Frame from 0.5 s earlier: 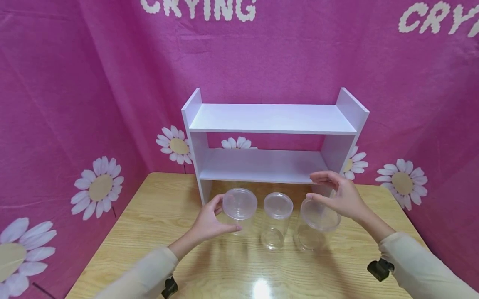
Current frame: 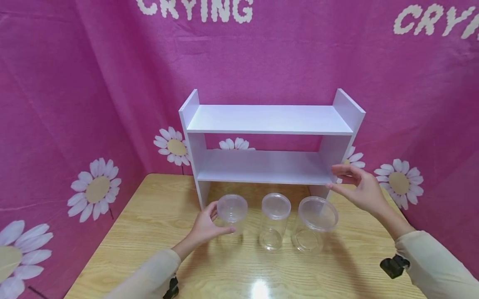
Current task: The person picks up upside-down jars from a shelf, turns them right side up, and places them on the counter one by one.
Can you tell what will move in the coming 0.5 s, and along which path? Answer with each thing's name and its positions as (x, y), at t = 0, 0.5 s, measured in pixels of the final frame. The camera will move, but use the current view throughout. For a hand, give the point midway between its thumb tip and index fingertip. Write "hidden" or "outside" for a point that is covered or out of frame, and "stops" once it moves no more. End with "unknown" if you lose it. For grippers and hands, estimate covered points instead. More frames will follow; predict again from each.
right hand: (330, 176) (348, 164)

